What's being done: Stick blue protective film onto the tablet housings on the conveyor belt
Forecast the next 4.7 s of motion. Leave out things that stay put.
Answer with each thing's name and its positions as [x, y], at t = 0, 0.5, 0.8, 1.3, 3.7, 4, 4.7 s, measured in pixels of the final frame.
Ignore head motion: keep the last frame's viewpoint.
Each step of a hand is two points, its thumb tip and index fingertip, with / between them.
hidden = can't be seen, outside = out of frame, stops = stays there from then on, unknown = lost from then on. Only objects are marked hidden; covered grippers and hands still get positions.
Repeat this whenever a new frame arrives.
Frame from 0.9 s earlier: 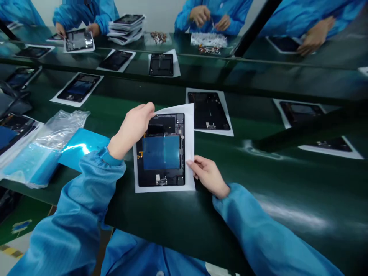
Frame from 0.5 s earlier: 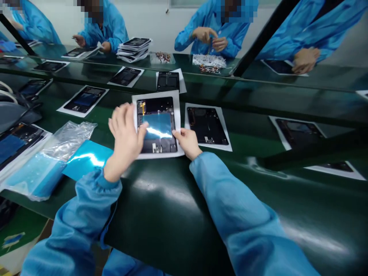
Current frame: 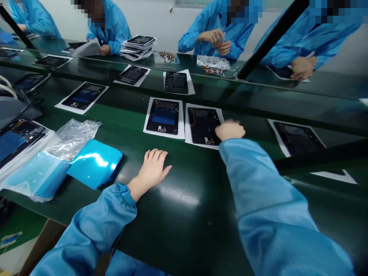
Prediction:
black tablet housing on white sheet: [204, 126] [200, 129] [197, 158] [183, 205] [185, 192] stops
blue protective film sheet: [95, 163] [95, 163] [95, 163] [100, 162] outside [176, 206] [189, 193]
left hand: [169, 164]/[169, 154] [150, 165]/[148, 157] [116, 167]/[108, 162] [109, 166]/[106, 167] outside unknown
right hand: [205, 118]/[209, 119] [211, 114]/[211, 117] [209, 152]/[213, 162] [201, 206]/[205, 207] outside [189, 214]/[190, 217] [200, 201]/[207, 207]

